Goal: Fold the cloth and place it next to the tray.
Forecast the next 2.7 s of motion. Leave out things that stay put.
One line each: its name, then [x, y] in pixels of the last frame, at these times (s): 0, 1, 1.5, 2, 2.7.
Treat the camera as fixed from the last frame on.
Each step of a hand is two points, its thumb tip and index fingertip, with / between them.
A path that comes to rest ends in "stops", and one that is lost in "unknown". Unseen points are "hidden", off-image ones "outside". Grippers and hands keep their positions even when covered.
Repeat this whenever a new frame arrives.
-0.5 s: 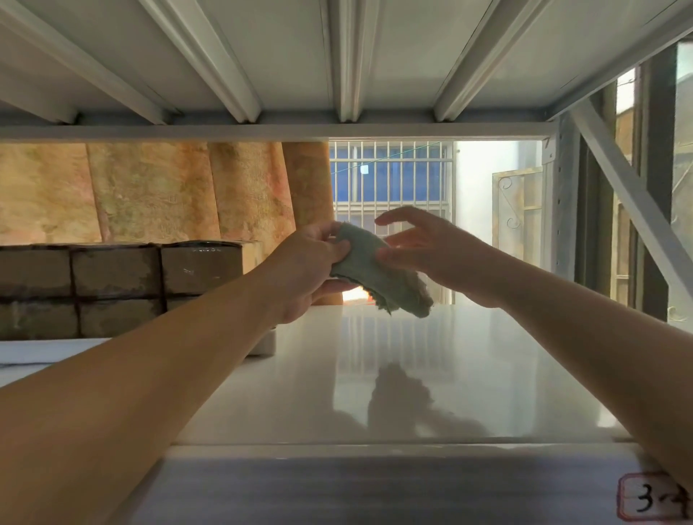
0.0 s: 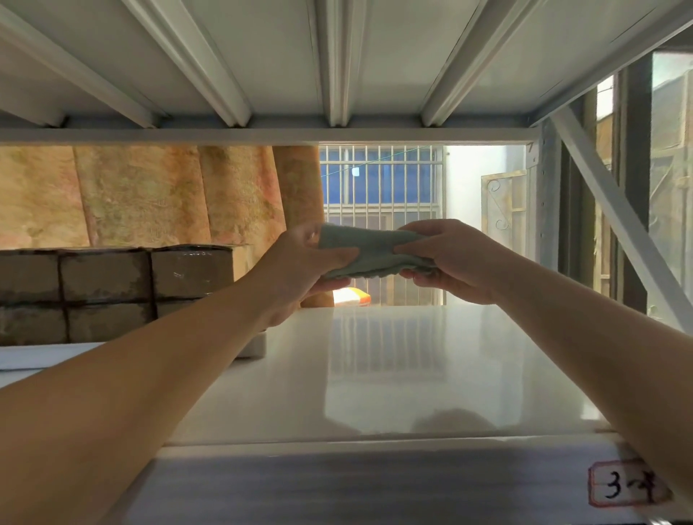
grey-green cloth: [374, 251] [325, 254] [200, 313] [206, 330] [205, 332]
left hand: [357, 250]/[350, 232] [296, 236]/[310, 234] [171, 291]/[179, 293] [172, 317]/[199, 317] [184, 327]/[187, 333]
right hand: [392, 251]/[382, 245] [352, 251]/[332, 251] [231, 294]/[222, 293] [237, 322]/[224, 331] [226, 341]/[225, 331]

